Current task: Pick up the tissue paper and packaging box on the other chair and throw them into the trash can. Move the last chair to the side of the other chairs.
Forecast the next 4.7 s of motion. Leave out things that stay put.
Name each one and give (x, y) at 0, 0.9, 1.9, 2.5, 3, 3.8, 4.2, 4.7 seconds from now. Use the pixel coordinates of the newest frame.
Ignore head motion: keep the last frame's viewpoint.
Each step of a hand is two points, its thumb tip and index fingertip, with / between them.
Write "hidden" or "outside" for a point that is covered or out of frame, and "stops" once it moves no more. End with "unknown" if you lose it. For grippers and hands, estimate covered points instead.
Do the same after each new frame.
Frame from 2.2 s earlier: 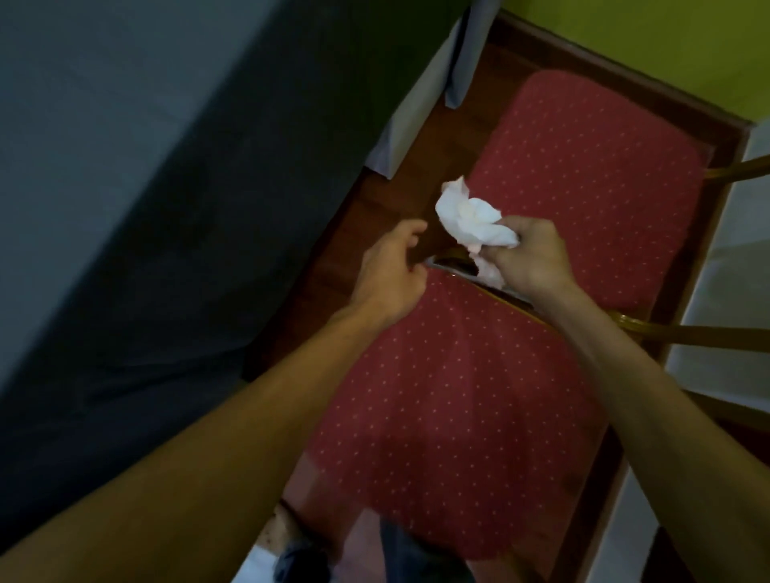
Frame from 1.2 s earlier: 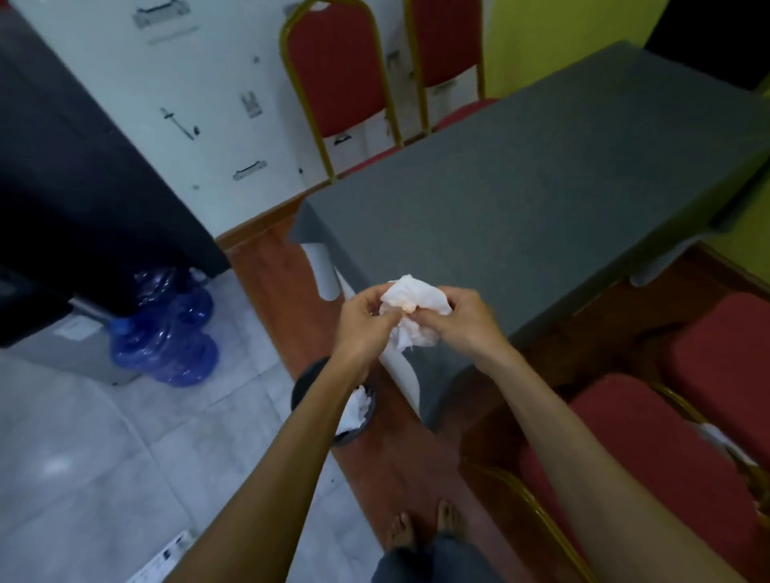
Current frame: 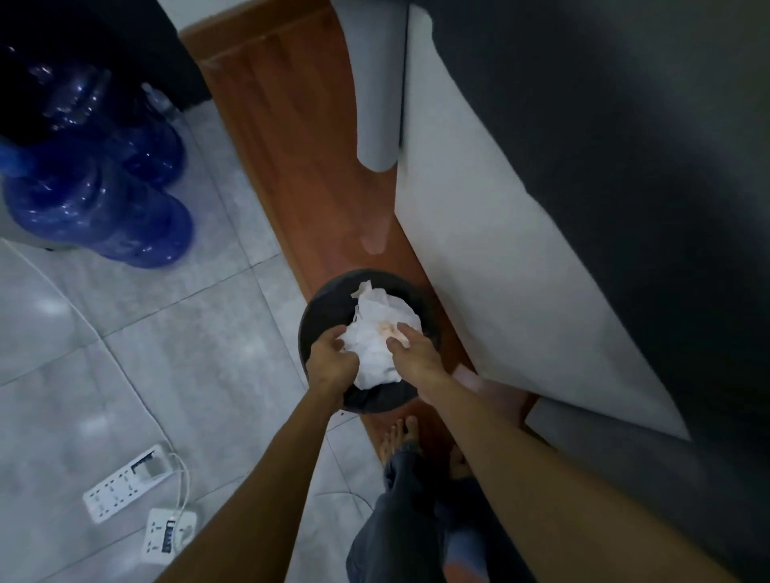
crumpled white tissue paper: (378, 325) hidden hidden hidden outside stops

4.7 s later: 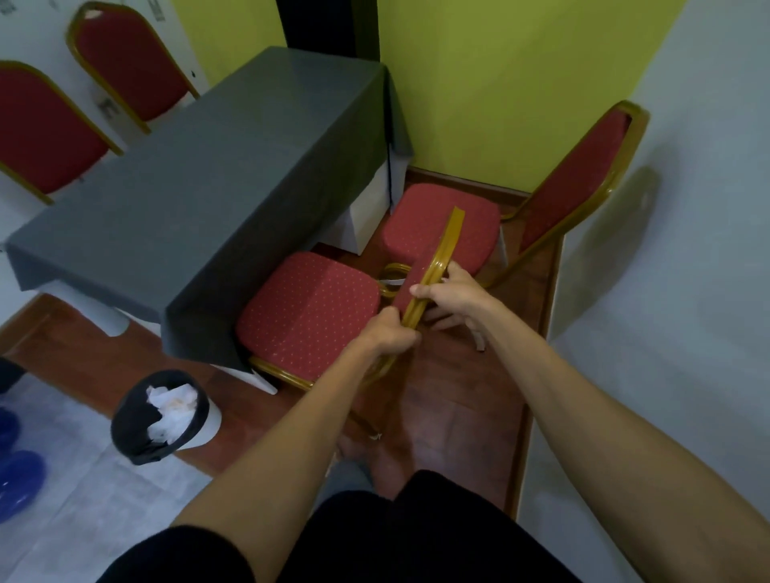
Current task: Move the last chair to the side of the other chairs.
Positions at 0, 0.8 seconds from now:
red padded chair with gold frame: (327, 320) (353, 276)
left hand: (419, 343)/(414, 331) (537, 209)/(538, 191)
right hand: (412, 290)/(425, 278) (577, 204)/(577, 202)

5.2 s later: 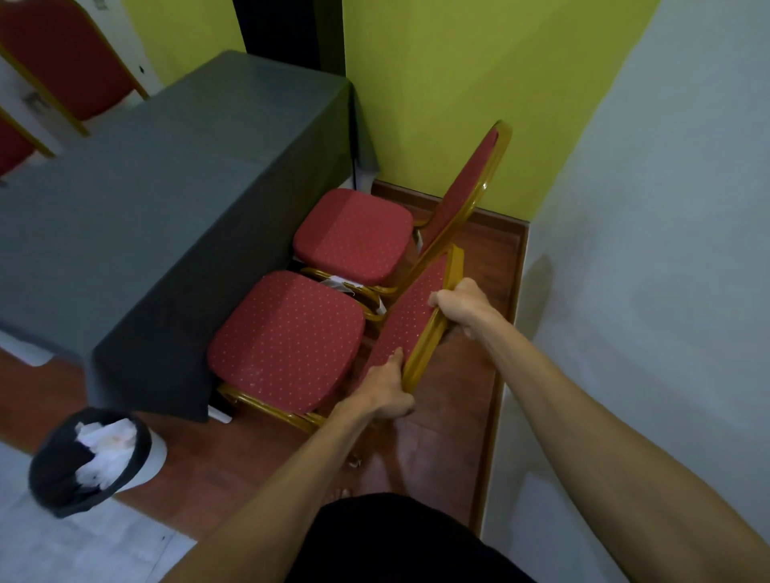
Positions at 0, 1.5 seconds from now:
left hand: (411, 406)/(396, 342) (420, 375)/(404, 333)

